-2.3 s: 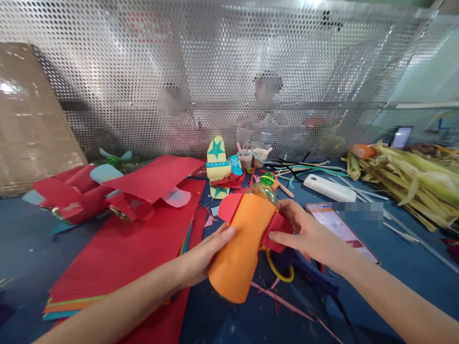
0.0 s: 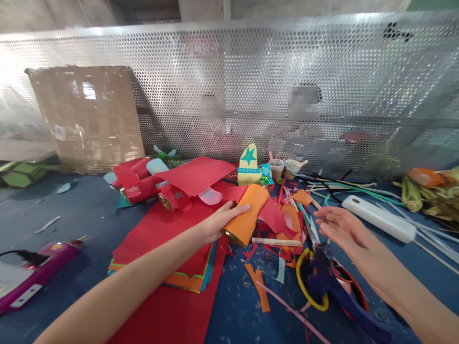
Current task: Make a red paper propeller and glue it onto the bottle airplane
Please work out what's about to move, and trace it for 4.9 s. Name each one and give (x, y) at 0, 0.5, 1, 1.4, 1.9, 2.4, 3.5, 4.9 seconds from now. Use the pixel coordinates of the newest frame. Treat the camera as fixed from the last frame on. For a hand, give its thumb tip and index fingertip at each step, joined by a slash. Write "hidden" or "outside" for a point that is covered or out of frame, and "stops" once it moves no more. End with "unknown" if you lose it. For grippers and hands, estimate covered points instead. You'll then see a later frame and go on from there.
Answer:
dark blue hot glue gun: (337, 289) (337, 289) (337, 289) (337, 289) (334, 278) (333, 254) (339, 269) (339, 269)
rounded orange paper piece: (290, 220) (290, 220) (290, 220) (290, 220) (290, 220) (290, 220) (290, 220) (286, 238)
left hand: (252, 206)/(245, 207) (246, 202)/(241, 201) (242, 200)/(232, 204) (255, 233)/(251, 213) (262, 236)/(265, 227) (272, 258)/(272, 257) (276, 262)/(278, 262) (273, 252)/(269, 230)
right hand: (319, 220)/(317, 214) (318, 225)/(314, 218) (316, 229)/(313, 229) (320, 225)/(316, 226) (331, 306)/(340, 288) (340, 273)/(339, 261) (308, 214)/(306, 217) (306, 238)/(311, 236)

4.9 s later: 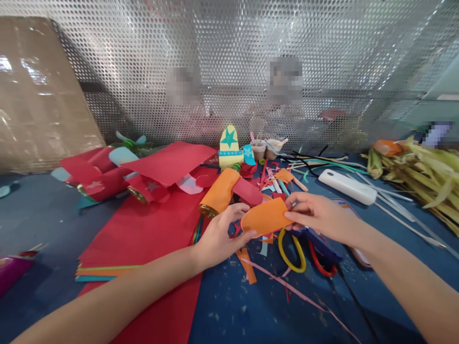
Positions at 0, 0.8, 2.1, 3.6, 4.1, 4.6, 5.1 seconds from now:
pale cylindrical stick: hidden (258, 221) (260, 227) (259, 228) (249, 239) stops
rounded orange paper piece: (266, 217) (291, 185) hidden (287, 197) stops
red paper sheet: (171, 161) (171, 161) (171, 161) (171, 161) (171, 158) (167, 161) (160, 167)
left hand: (254, 232)/(249, 212) (257, 244)/(259, 239) (261, 253)/(259, 249) (259, 250)/(260, 243) (190, 179)/(191, 174) (177, 172)/(181, 178) (190, 179)/(188, 185)
right hand: (284, 215)/(289, 212) (302, 190)/(300, 176) (253, 189)/(251, 182) (272, 181)/(269, 167) (276, 226)/(267, 220) (275, 230)/(268, 237) (272, 233)/(267, 239)

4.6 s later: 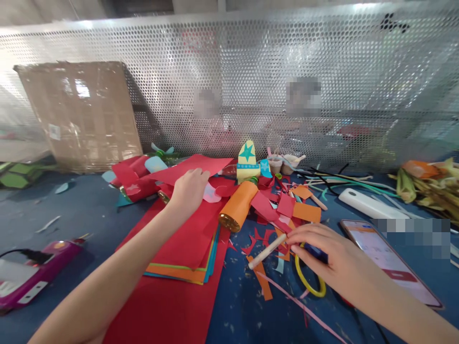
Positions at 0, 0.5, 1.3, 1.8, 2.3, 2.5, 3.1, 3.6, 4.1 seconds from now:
red paper sheet: (194, 169) (187, 174) (198, 195) (244, 237) (242, 257) (246, 260) (240, 273) (240, 271) (240, 269)
left hand: (203, 180)/(205, 186) (214, 187)/(210, 192) (227, 188)/(225, 194) (278, 305)/(275, 307) outside/(275, 322) (257, 341)/(258, 338) outside/(249, 342) (249, 338)/outside (248, 342)/(254, 325)
right hand: (295, 244)/(288, 251) (292, 247)/(286, 253) (293, 253)/(287, 258) (304, 305)/(289, 287) (309, 313)/(300, 324) (320, 328)/(299, 321) (309, 340)/outside (299, 326)/(300, 331) (298, 321)/(303, 328)

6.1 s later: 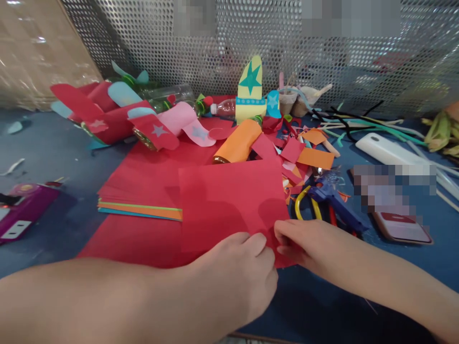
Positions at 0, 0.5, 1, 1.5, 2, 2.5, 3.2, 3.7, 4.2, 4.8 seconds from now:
left hand: (257, 278)/(263, 273) (243, 311)/(255, 276) (240, 317)/(249, 274) (236, 312)/(249, 275) (237, 311)/(251, 276) (237, 312)/(251, 278) (256, 314)/(262, 273) (256, 312)/(259, 276) (252, 309)/(261, 273) (200, 303)/(213, 285)
right hand: (287, 245)/(292, 251) (282, 246)/(294, 252) (284, 243)/(293, 251) (285, 244)/(292, 251) (278, 242)/(287, 248) (287, 242)/(297, 248) (288, 242)/(303, 247) (287, 309)/(262, 279) (306, 293)/(272, 272) (327, 293)/(297, 278)

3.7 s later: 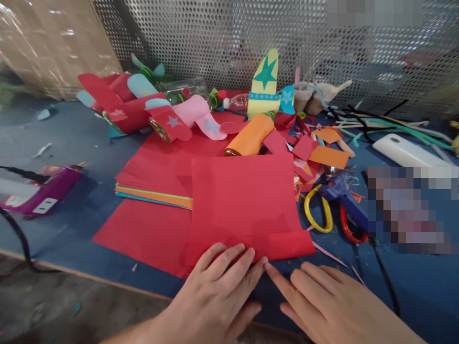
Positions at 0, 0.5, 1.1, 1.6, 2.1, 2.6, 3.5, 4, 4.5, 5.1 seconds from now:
red paper sheet: (245, 206) (244, 206) (247, 208) (245, 209) (240, 213) (243, 208) (382, 127) (310, 106) (311, 122) (349, 2)
left hand: (260, 300)/(264, 266) (256, 296)/(266, 264) (206, 286)/(219, 271) (180, 281)/(197, 274) (190, 270)/(199, 264) unknown
right hand: (293, 298)/(267, 270) (312, 285)/(277, 265) (333, 288)/(302, 272) (333, 277)/(309, 263) (301, 282)/(270, 264) (312, 259)/(281, 245) (416, 99)/(411, 102) (437, 73)/(425, 83) (425, 77)/(409, 93) (448, 54)/outside

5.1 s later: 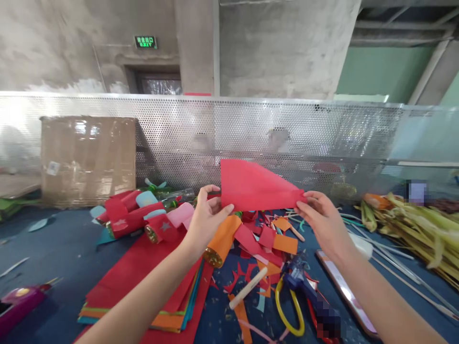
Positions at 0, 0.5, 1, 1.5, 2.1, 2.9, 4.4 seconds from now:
red paper sheet: (255, 187) (249, 205) (259, 214) (257, 219) (252, 216) (248, 214) (257, 185)
left hand: (234, 205)/(220, 196) (243, 219)/(240, 216) (255, 224)/(253, 218) (255, 227)/(254, 226) (252, 224)/(248, 227) (252, 221)/(243, 223) (249, 226)/(249, 218)
right hand: (296, 201)/(304, 197) (274, 215)/(273, 212) (256, 231)/(258, 229) (261, 226)/(262, 231) (263, 221)/(265, 226) (276, 212)/(276, 217) (286, 208)/(286, 206)

